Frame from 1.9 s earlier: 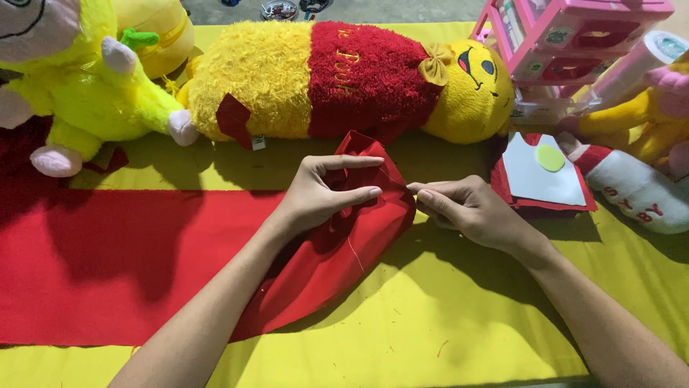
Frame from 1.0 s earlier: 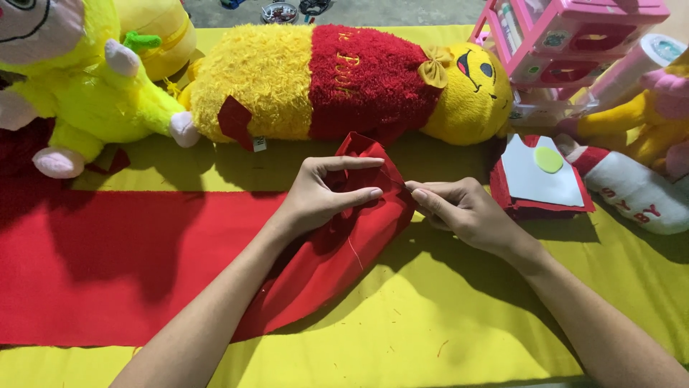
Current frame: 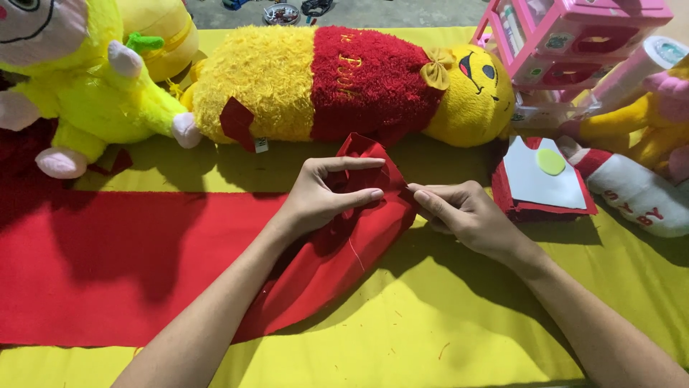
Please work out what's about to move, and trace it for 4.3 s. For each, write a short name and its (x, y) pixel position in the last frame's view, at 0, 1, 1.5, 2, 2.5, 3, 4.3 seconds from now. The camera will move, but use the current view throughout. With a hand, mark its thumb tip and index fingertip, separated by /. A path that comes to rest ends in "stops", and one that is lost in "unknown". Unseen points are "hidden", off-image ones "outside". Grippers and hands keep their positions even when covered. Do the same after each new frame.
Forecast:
right hand: (424, 197)/(397, 186) (419, 197)/(397, 189) (414, 193)/(392, 181) (413, 193)/(388, 189) (413, 194)/(388, 186) (414, 194)/(389, 181) (402, 184)/(378, 184)

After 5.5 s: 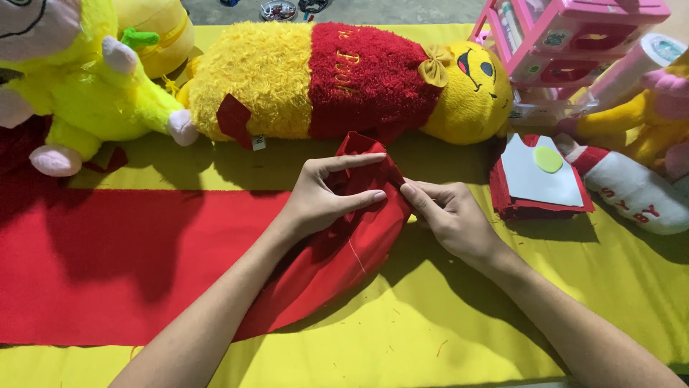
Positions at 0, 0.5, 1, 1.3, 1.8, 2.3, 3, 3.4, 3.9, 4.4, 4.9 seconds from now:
small black thread snips: hidden hidden hidden hidden hidden hidden (430, 171) (420, 203) (411, 206) stops
left hand: (385, 197)/(384, 153) (386, 197)/(384, 154) (387, 200)/(385, 157) (389, 202)/(389, 159) (389, 201)/(389, 158) (388, 203)/(388, 156) (375, 192)/(383, 165) (368, 190)/(381, 177) (380, 220)/(394, 178) (383, 230)/(399, 184) (382, 232)/(400, 184)
right hand: (398, 185)/(375, 174) (396, 185)/(376, 171) (397, 182)/(375, 172) (397, 182)/(379, 171) (396, 182)/(378, 170) (395, 183)/(379, 171) (442, 170)/(423, 177) (422, 202)/(407, 213) (419, 203)/(416, 230) (424, 212)/(408, 231) (427, 216)/(402, 213)

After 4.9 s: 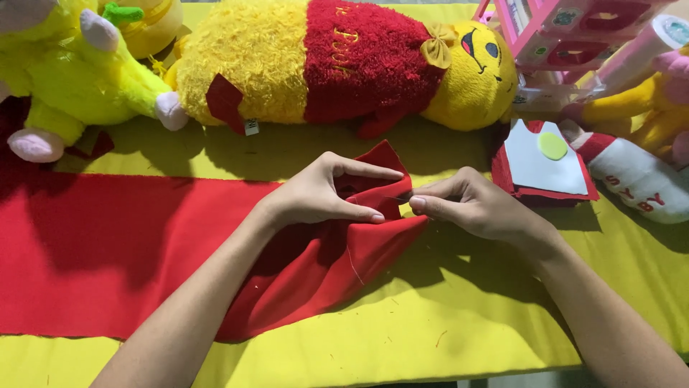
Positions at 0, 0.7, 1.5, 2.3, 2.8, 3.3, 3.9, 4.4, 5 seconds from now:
long red fabric strip: (195, 244) (194, 242) (193, 241) (194, 243) (182, 244) (198, 246) (198, 247) (204, 244) (190, 219)
small black thread snips: (407, 199) (404, 200) (411, 186) (425, 197) (425, 196) (425, 207) (426, 190) (436, 162) (415, 201)
left hand: (380, 222)/(399, 172) (381, 223)/(400, 175) (369, 188)/(389, 153) (369, 190)/(392, 178) (357, 210)/(383, 167) (378, 198)/(392, 184) (380, 189)/(381, 167) (427, 288)/(418, 285) (390, 193)/(341, 186)
right hand: (426, 206)/(401, 203) (422, 208)/(396, 203) (423, 189)/(396, 190) (410, 207)/(403, 205) (414, 204)/(409, 205) (404, 221)/(396, 211) (418, 199)/(411, 195) (422, 178)/(414, 176) (399, 208)/(398, 194)

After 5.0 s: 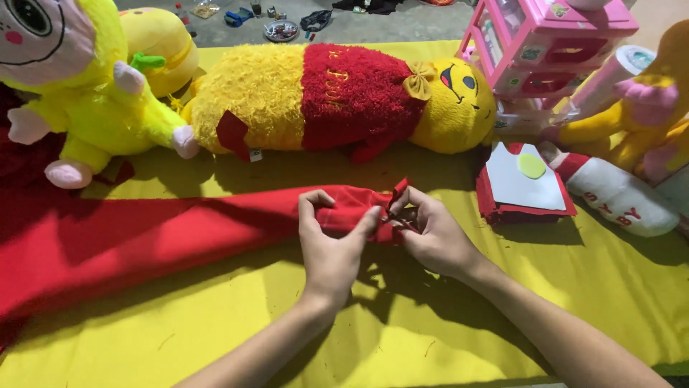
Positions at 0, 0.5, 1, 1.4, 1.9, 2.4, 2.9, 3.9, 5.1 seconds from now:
long red fabric strip: (199, 235) (202, 214) stops
small black thread snips: (404, 219) (415, 215) (407, 208) (394, 214) (390, 212) (390, 216) (388, 218) (387, 221) (382, 225)
left hand: (378, 211)/(334, 205) (353, 205)/(360, 196) (362, 219)/(346, 194) (360, 215)/(344, 191) (359, 214)/(342, 190) (363, 221)/(347, 191) (364, 223)/(348, 188) stops
right hand: (389, 225)/(388, 212) (396, 217)/(385, 209) (402, 210)/(401, 223) (391, 199)/(411, 238) (398, 213)/(421, 243) (396, 219)/(419, 244) (394, 221)/(421, 247) (394, 223)/(414, 248) (393, 226)/(405, 250)

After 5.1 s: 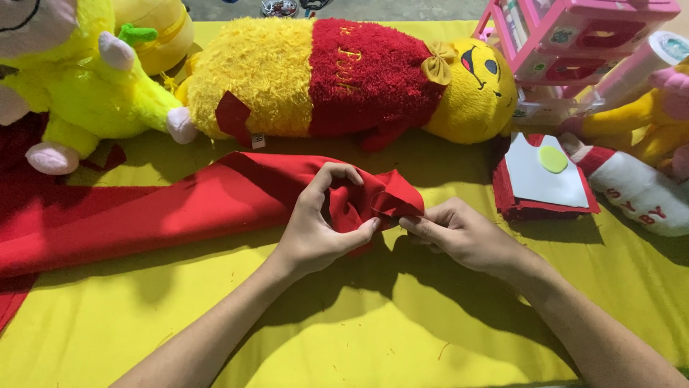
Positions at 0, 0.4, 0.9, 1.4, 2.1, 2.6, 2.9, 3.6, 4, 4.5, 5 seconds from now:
small black thread snips: (394, 219) (392, 218) (395, 219) (396, 215) (399, 213) (399, 216) (401, 214) (396, 208) (395, 207) (397, 200) (399, 198)
left hand: (374, 221)/(362, 179) (375, 220)/(360, 177) (378, 221)/(361, 178) (380, 220)/(359, 175) (378, 218)/(362, 175) (377, 221)/(363, 176) (379, 218)/(361, 174) (384, 213)/(359, 176) (383, 210)/(357, 175) (376, 202)/(360, 177) (382, 209)/(364, 182)
right hand: (405, 220)/(419, 247) (403, 221)/(411, 249) (408, 221)/(395, 238) (410, 219)/(395, 236) (406, 215)/(404, 243) (407, 218)/(412, 247) (408, 216)/(411, 245) (403, 212)/(413, 244) (403, 211)/(415, 245) (405, 205)/(422, 243) (405, 202)/(415, 239)

